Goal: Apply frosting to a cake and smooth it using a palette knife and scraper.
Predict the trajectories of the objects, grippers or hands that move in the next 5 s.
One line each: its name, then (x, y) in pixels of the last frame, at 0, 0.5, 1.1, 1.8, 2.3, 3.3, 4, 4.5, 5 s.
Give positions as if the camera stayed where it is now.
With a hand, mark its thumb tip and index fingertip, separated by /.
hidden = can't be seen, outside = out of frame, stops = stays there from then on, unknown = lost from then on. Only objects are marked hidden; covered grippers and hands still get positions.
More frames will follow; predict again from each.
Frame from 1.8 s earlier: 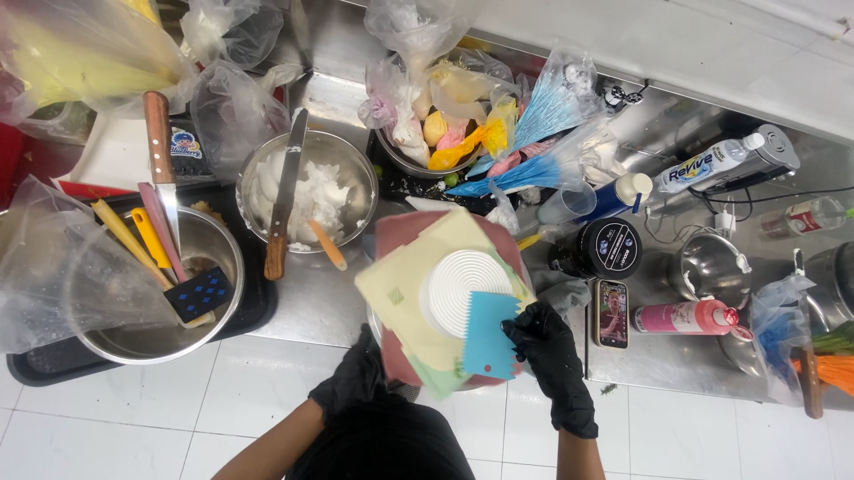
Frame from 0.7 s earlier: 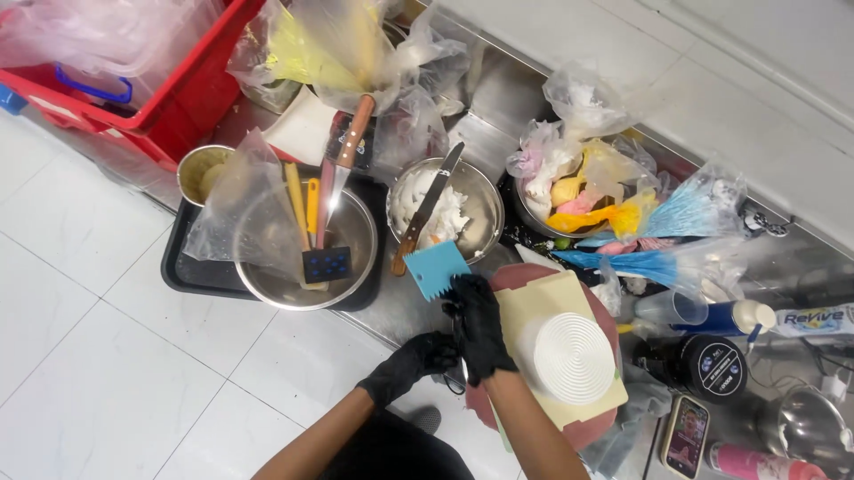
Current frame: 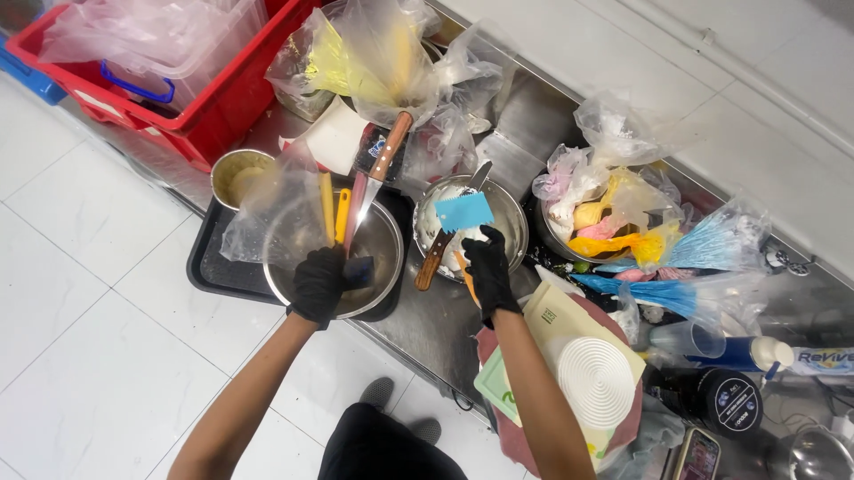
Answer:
black scraper card with blue dots: (352, 275) (440, 334) (536, 460) (599, 433) (600, 432) (608, 432) (609, 432) (609, 430) (724, 479)
white frosted cake on board and turntable: (591, 381) (591, 381) (591, 381) (578, 386) (570, 389) (573, 387) (577, 388) (564, 387) (571, 385)
left hand: (363, 274)/(345, 255) (406, 336)/(413, 332) (511, 452)/(514, 446) (474, 363)/(489, 360) (459, 342)/(487, 360) (451, 336)/(489, 350) (461, 326)/(499, 338) (461, 338)/(491, 364) (462, 312)/(495, 335)
right hand: (466, 245)/(479, 231) (456, 354)/(452, 348) (553, 470)/(551, 467) (614, 433)/(616, 432) (616, 430)/(618, 433) (624, 429)/(629, 438) (624, 429)/(630, 434) (626, 430)/(631, 431) outside

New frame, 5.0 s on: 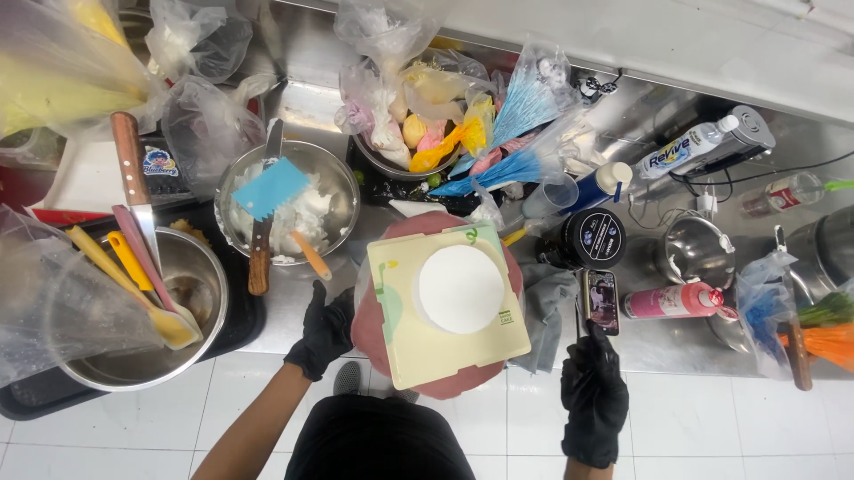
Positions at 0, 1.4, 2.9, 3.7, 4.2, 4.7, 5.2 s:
black scraper card with blue dots: (584, 307) (494, 326) (481, 328) (487, 321) (490, 326) (492, 322) (571, 311)
left hand: (318, 282)/(365, 285) (345, 306)/(380, 311) (385, 348)/(384, 319) (348, 299)/(383, 305) (346, 294)/(384, 296) (361, 295)/(395, 294) (371, 334)/(390, 329)
right hand: (593, 351)/(586, 327) (494, 349)/(492, 345) (483, 352)/(479, 349) (488, 347)/(485, 346) (491, 350)/(487, 352) (491, 346)/(488, 349) (576, 334)/(582, 326)

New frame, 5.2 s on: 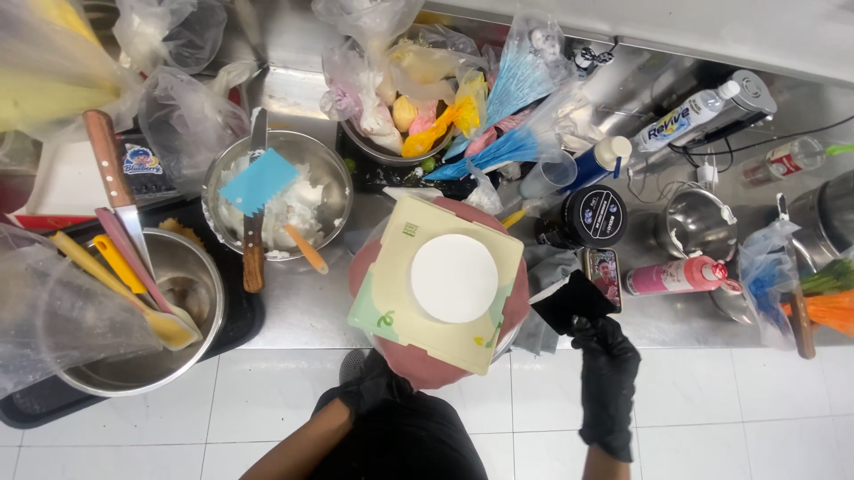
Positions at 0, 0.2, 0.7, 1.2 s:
black scraper card with blue dots: (572, 303) (498, 303) (450, 295) (449, 299)
left hand: (369, 332)/(389, 325) (361, 327)/(386, 323) (326, 316)/(364, 317) (331, 314)/(375, 317)
right hand: (578, 326)/(584, 318) (529, 302)/(520, 293) (466, 296)/(469, 290) (466, 302)/(468, 292)

